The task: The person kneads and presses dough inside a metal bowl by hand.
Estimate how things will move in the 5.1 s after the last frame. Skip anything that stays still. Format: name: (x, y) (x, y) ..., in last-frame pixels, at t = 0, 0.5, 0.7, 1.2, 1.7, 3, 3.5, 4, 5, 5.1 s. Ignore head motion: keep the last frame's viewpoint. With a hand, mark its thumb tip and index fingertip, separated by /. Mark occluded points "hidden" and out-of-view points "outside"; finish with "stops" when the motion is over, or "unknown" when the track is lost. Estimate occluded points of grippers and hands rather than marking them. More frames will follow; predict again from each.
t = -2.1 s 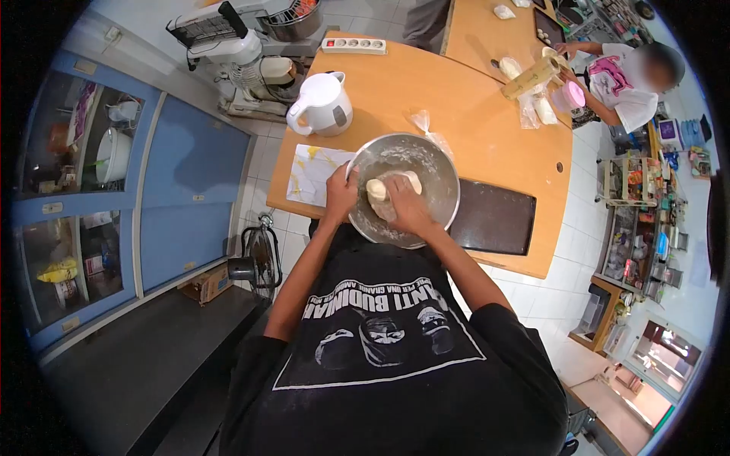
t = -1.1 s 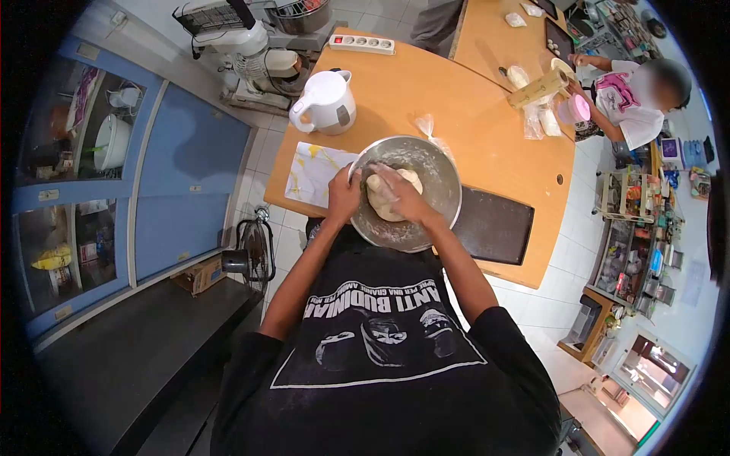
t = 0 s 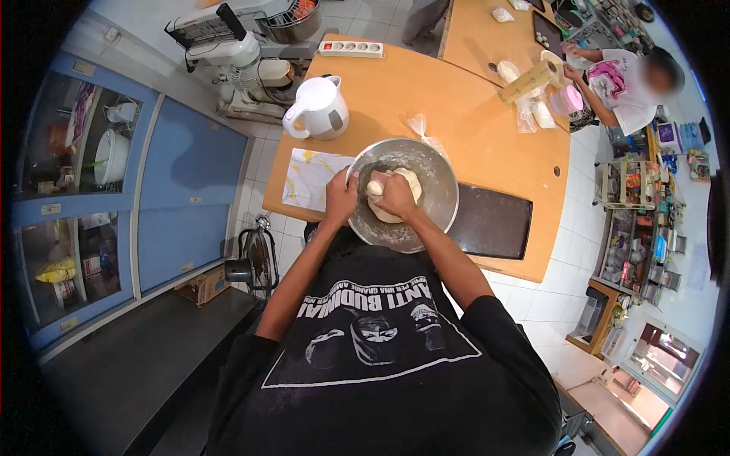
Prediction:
ball of pale dough: (395, 194) (395, 203) (389, 200) (395, 198) (395, 198) (413, 201) (410, 198) (409, 198) (388, 185) (386, 185)
right hand: (371, 197)/(372, 180) (390, 199)/(392, 185) (373, 207)/(375, 188) (377, 206)/(376, 184) (365, 205)/(373, 175) (394, 216)/(406, 199) (387, 212)/(398, 187) (391, 195)/(405, 183) (384, 179)/(392, 151) (385, 180)/(400, 153)

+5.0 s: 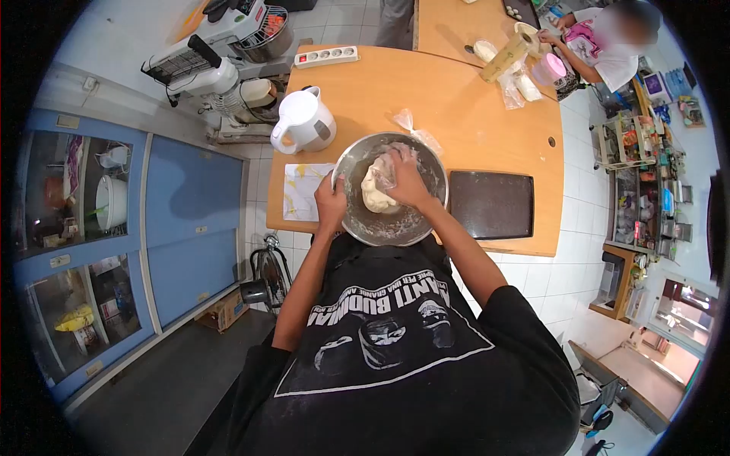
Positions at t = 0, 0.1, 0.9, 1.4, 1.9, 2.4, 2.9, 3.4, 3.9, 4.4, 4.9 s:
ball of pale dough: (382, 185) (381, 185) (379, 210) (381, 207) (384, 200) (381, 193) (384, 199) (380, 197) (382, 195) stops
right hand: (377, 179)/(381, 151) (380, 180)/(390, 151) (366, 220)/(370, 191) (371, 212)/(371, 183) (389, 232)/(366, 193) (369, 202)/(370, 176) (385, 224)/(374, 177) (382, 210)/(371, 180) (368, 188)/(378, 171) (378, 147)/(368, 143) (367, 209)/(367, 183)

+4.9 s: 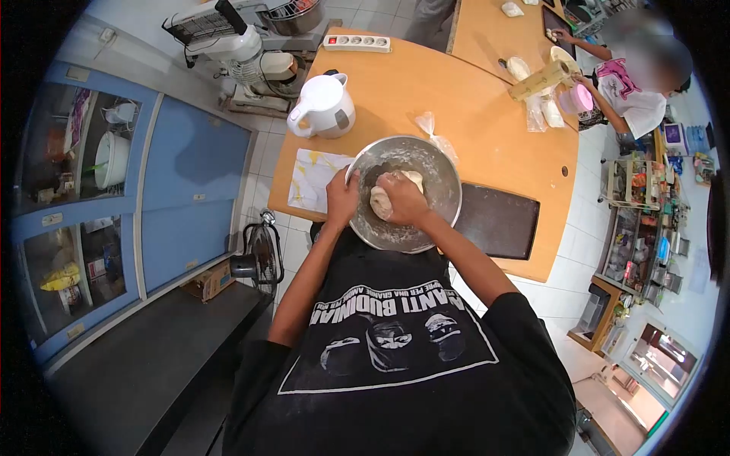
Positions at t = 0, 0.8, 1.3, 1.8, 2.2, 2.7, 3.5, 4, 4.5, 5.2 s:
left hand: (357, 171)/(356, 165) (357, 173)/(358, 168) (357, 173)/(356, 168) (355, 174)/(356, 169) (357, 174)/(356, 167) (381, 169)/(382, 154) (404, 188)/(408, 180) (397, 180)/(398, 169) (391, 194)/(399, 178) (392, 211)/(404, 196)
right hand: (376, 209)/(380, 184) (379, 215)/(373, 177) (375, 204)/(382, 183) (369, 202)/(380, 180) (375, 217)/(367, 179) (522, 167)/(479, 117) (502, 169)/(450, 123) (507, 173)/(461, 129) (510, 184)/(479, 147) (492, 180)/(467, 156)

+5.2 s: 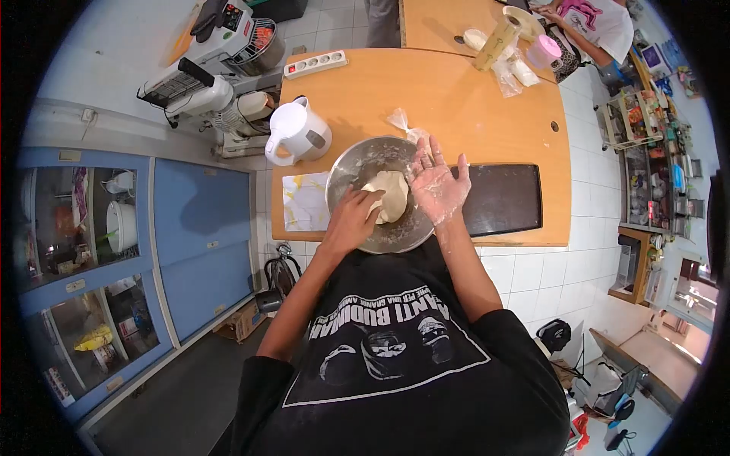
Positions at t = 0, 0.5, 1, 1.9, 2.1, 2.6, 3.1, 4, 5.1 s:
left hand: (377, 211)/(384, 194) (394, 210)/(384, 193) (375, 190)/(368, 178) (369, 209)/(374, 188) (375, 203)/(370, 180) (390, 201)/(377, 182) (379, 192)/(369, 175) (363, 200)/(372, 185) (361, 193)/(357, 181)
right hand: (465, 153)/(432, 137) (440, 140)/(405, 131) (439, 141)/(407, 135) (437, 141)/(408, 136) (435, 140)/(405, 133) (433, 135)/(402, 131) (432, 138)/(404, 135) (437, 147)/(413, 141) (405, 145)/(381, 139)

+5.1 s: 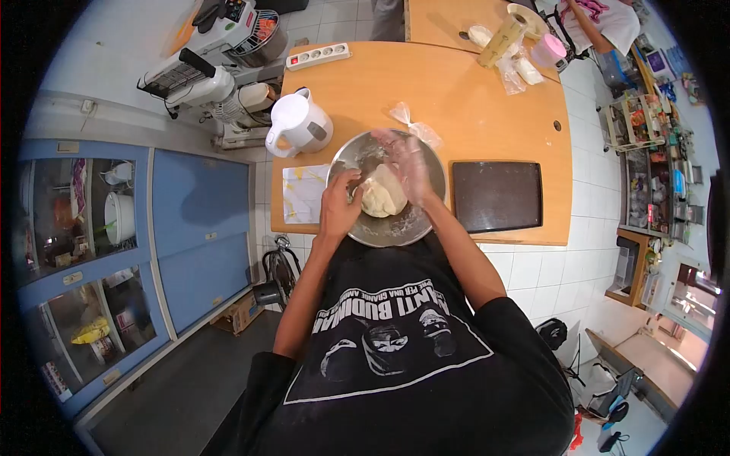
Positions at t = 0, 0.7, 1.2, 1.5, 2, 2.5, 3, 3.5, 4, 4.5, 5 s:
ball of pale dough: (383, 190) (380, 205) (375, 205) (375, 201) (371, 207) (370, 203) (369, 205) (369, 210) (374, 205) (366, 203) (372, 188)
left hand: (361, 185)/(357, 173) (338, 175)/(332, 159) (333, 176)/(332, 158) (334, 174)/(334, 158) (333, 175)/(334, 156) (335, 174)/(336, 157) (334, 176)/(333, 160) (335, 176)/(336, 161) (336, 174)/(337, 161) stops
right hand: (406, 138)/(382, 132) (379, 179)/(384, 175) (377, 181)/(390, 181) (375, 176)/(387, 177) (372, 188)/(378, 174) (359, 188)/(372, 185) (360, 193)/(368, 173) (357, 207)/(358, 185) (357, 196)/(362, 187) (360, 219)/(365, 181) (359, 181)/(376, 165)

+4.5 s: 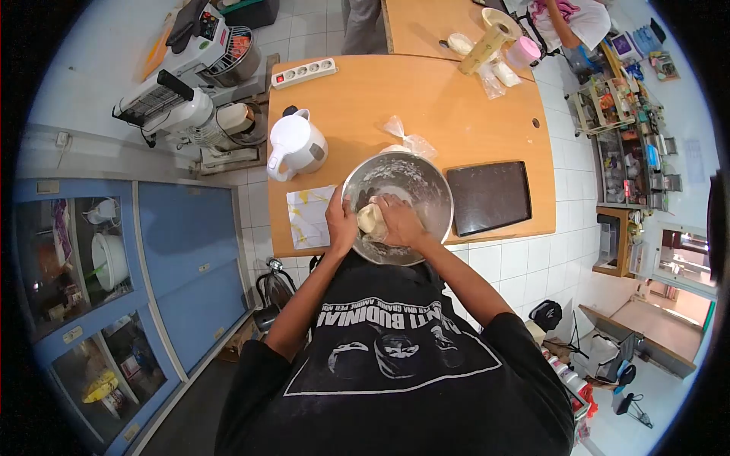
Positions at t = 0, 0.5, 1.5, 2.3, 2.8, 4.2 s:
ball of pale dough: (380, 221) (383, 206) (377, 216) (377, 215) (387, 224) (376, 207)
large metal mixing bowl: (398, 207) (395, 206) (385, 207) (384, 207) (382, 211) (381, 203)
left hand: (347, 196)/(343, 182) (345, 192)/(343, 178) (335, 193)/(335, 178) (333, 193)/(331, 177) (334, 192)/(333, 178) (329, 193)/(327, 178)
right hand: (374, 237)/(375, 199) (369, 200)/(383, 183) (360, 222)/(354, 196) (360, 189)/(363, 181) (384, 221)/(385, 203) (364, 208)/(367, 183)

